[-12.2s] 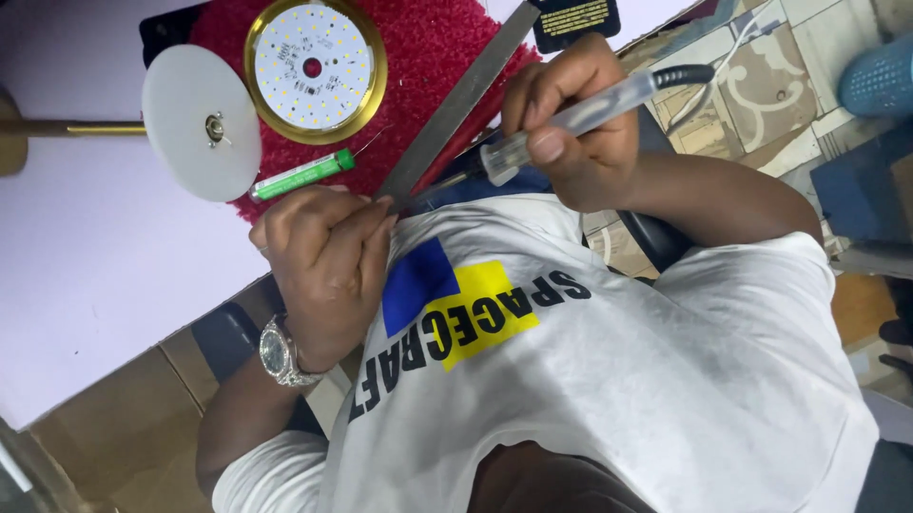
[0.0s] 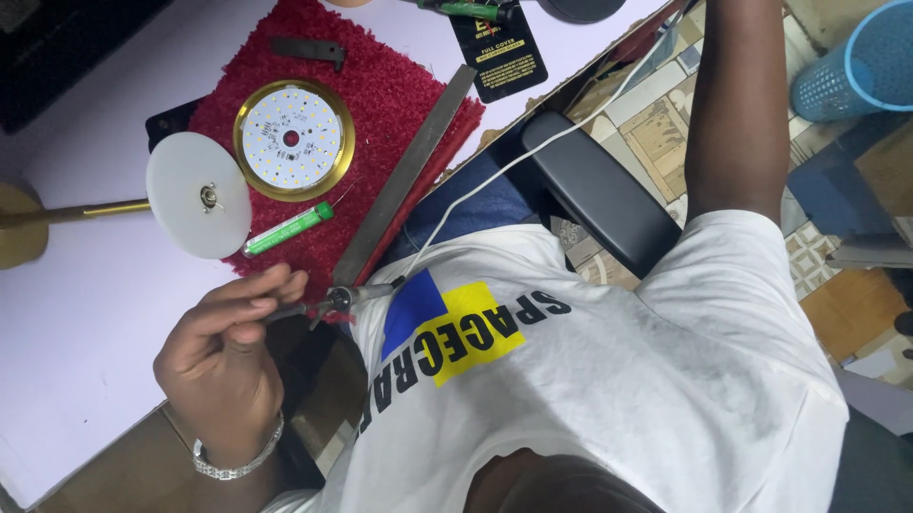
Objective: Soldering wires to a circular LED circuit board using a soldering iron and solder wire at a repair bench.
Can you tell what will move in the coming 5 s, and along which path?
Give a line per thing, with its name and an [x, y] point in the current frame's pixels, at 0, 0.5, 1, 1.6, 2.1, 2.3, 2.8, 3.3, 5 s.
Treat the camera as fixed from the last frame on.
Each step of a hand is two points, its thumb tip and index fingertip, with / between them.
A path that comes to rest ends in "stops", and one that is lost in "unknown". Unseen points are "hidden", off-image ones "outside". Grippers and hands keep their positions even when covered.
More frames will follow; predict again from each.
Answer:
soldering iron with clear handle: [349, 296] [364, 323] [392, 331] [459, 278] [443, 236] [442, 220] [417, 229] [416, 247] hidden
green solder wire tube: [288, 229] [288, 229] [288, 229] [288, 229] [288, 229] [288, 229] [288, 229] [288, 229] [320, 218]
left hand: [253, 325]/[264, 309] [290, 377]/[297, 349] [317, 342]/[320, 316] [362, 204]/[376, 201] [299, 162]/[337, 151] [282, 176]/[324, 168] [324, 231]/[334, 200] [343, 219]/[363, 199] [334, 240]/[332, 220]

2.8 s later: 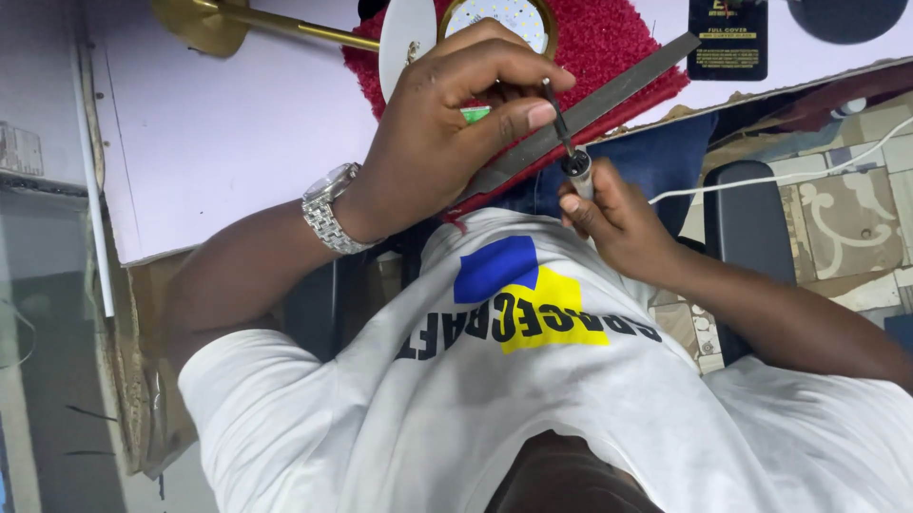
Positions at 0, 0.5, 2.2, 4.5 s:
soldering iron with clear handle: [578, 168] [561, 187] hidden [562, 9]
green solder wire tube: [475, 114] [475, 114] [502, 115] [398, 152]
left hand: [548, 107]/[567, 84] [548, 114]/[567, 107] [495, 146]/[506, 125] [535, 106]/[535, 89]
right hand: [566, 202]/[572, 198] [573, 211]/[563, 240] [523, 118]/[532, 97] [531, 90]/[543, 95]

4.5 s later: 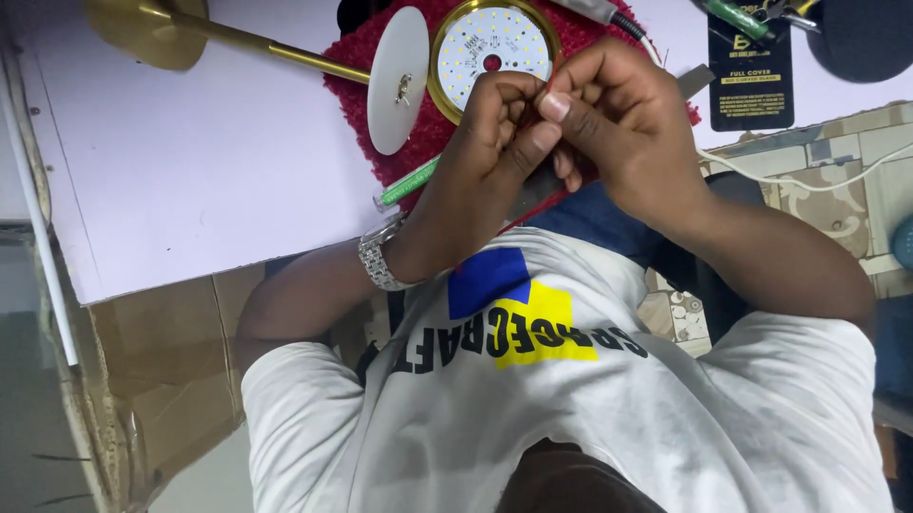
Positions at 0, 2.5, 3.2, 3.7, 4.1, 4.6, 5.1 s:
thin red wire: [545, 88] [550, 73] [552, 83] [554, 76] [556, 71] [558, 64] [511, 77]
thin black wire: hidden hidden hidden hidden [518, 99] [496, 103] [475, 107]
silver nail clipper: hidden hidden [635, 89] [626, 96] [619, 102] [610, 109] [591, 89]
left hand: [551, 127]/[550, 103] [527, 113]/[532, 110] [528, 125]/[520, 136] [518, 142]/[538, 89] [524, 488]/[538, 469] [532, 158]/[530, 88] [510, 128]/[502, 70]

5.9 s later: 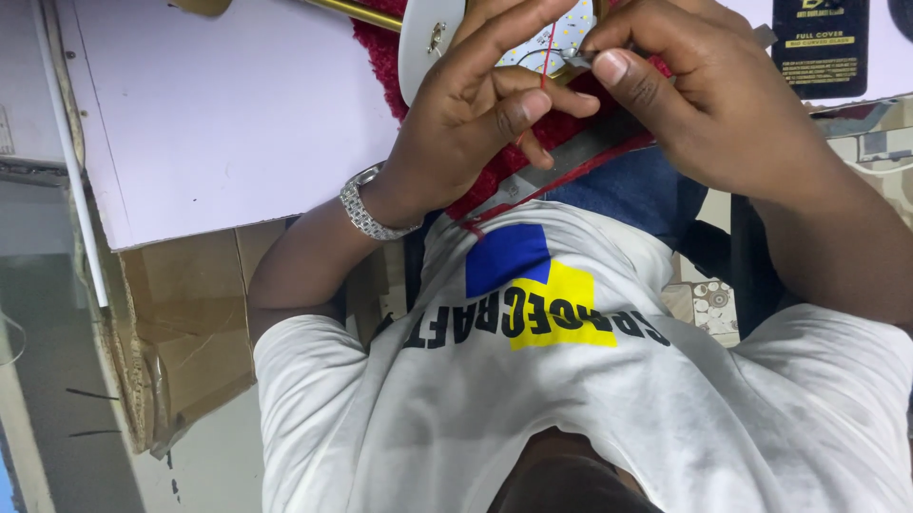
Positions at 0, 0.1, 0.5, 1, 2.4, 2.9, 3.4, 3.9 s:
thin red wire: [549, 51] [553, 54] [560, 60] [564, 61] [575, 61] stops
thin black wire: [534, 53] [533, 54] hidden hidden hidden hidden hidden [516, 78]
silver nail clipper: [579, 58] [577, 58] [578, 62] [576, 67] [584, 74] [585, 75] [586, 79] [586, 83]
left hand: [546, 92]/[564, 1] [551, 100]/[571, 4] [557, 111]/[583, 11] [556, 114]/[587, 11] [556, 120]/[589, 13] [559, 121]/[590, 15] [558, 127]/[593, 17] [552, 136]/[593, 23]
right hand: [600, 56]/[590, 65] [599, 56]/[589, 66] [597, 57]/[592, 74] [598, 67]/[586, 77] [603, 71]/[599, 80] [602, 73]/[599, 81] [601, 78]/[598, 83] [598, 90]/[599, 69]

